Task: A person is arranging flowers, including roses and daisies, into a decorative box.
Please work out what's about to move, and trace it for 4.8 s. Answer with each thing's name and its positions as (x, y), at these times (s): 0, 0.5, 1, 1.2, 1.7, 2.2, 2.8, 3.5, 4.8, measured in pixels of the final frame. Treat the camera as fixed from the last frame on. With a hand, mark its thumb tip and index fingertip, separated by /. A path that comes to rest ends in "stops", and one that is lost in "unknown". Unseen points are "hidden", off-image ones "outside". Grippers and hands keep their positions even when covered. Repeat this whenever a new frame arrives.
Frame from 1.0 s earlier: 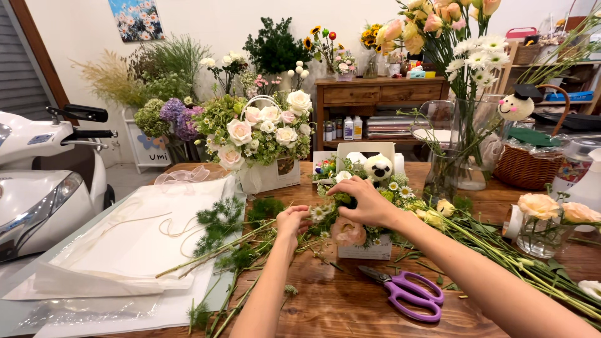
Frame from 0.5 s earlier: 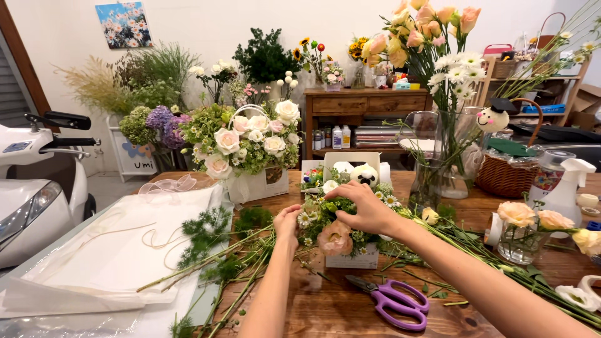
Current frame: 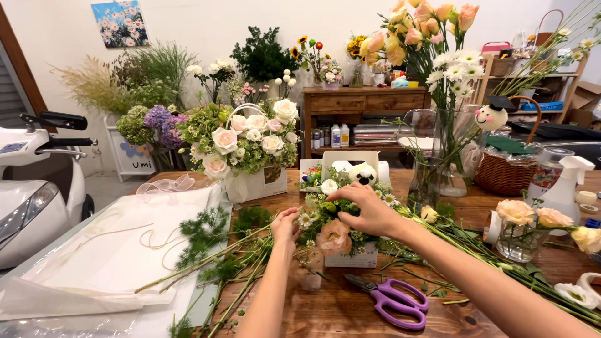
left hand: (300, 214)/(296, 209) (286, 213)/(285, 210) (309, 206)/(320, 198) (298, 203)/(307, 191) (305, 253)/(310, 240) (317, 256)/(319, 244) (273, 263)/(274, 253) (295, 262)/(294, 250) (328, 249)/(316, 247)
right hand: (341, 213)/(325, 202) (374, 213)/(366, 199) (416, 226)/(411, 219) (419, 248)/(414, 243) (375, 263)/(377, 264) (373, 259)/(374, 254) (434, 299)/(427, 285) (441, 329)/(433, 302) (445, 333)/(446, 302)

